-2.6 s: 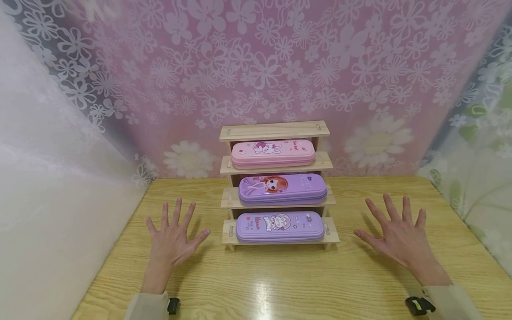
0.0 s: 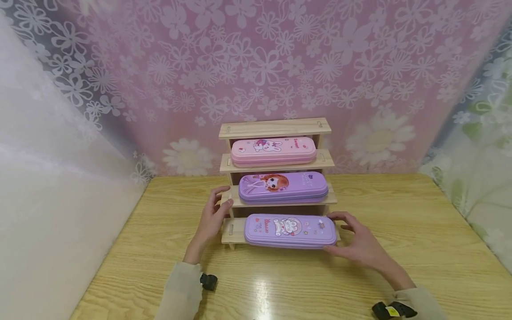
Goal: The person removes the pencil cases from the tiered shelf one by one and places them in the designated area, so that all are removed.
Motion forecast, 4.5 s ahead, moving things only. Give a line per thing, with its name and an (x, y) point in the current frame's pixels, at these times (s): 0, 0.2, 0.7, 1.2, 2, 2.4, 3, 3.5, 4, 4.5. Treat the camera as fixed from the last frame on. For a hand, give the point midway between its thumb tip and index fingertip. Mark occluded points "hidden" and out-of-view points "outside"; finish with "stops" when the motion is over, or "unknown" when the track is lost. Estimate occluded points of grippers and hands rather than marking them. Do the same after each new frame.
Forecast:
lavender pencil case with bunny: (290, 230) (298, 230) (323, 229) (347, 227) (398, 219) (387, 208) (380, 201) (365, 203) (356, 209) (353, 212)
right hand: (329, 231) (335, 229) (361, 227) (388, 227) (443, 226) (426, 220) (408, 216) (388, 221) (379, 230) (382, 218)

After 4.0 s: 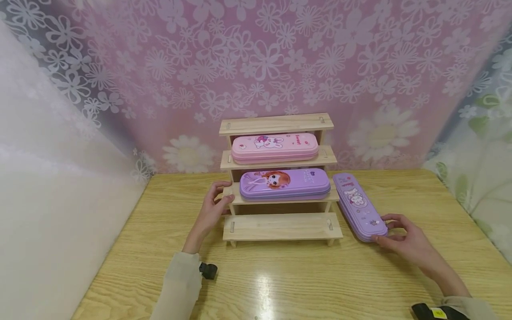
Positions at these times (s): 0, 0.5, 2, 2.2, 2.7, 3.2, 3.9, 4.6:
purple pencil case with red-haired girl: (285, 183) (285, 183) (284, 185) (284, 186) (285, 187) (294, 193) (331, 201) (393, 196)
right hand: (382, 227) (385, 215) (326, 184) (324, 183) (323, 188) (329, 198) (371, 211) (429, 216)

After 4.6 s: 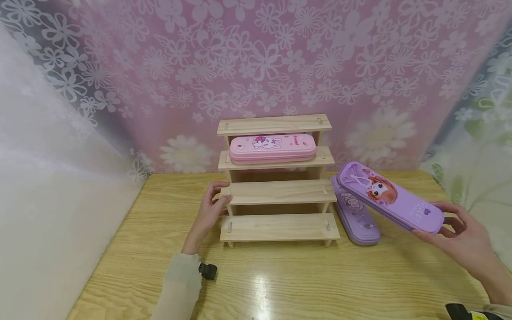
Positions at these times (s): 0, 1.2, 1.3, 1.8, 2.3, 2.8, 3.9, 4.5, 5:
pink pencil case with bunny: (273, 148) (273, 148) (273, 148) (273, 148) (273, 148) (273, 148) (276, 149) (287, 156) (314, 159)
right hand: (425, 217) (421, 218) (417, 219) (412, 220) (380, 190) (339, 163) (311, 157) (323, 166) (353, 174)

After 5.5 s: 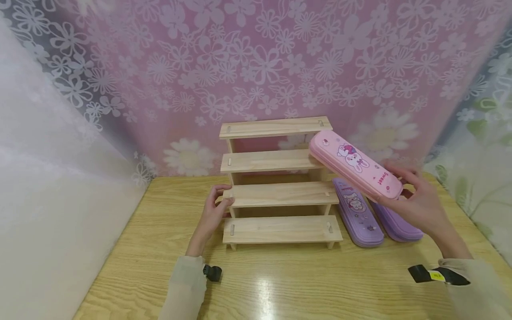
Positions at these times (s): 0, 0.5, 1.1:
pink pencil case with bunny: (354, 166) (390, 177) (430, 195)
right hand: (384, 183) (415, 198) (449, 216)

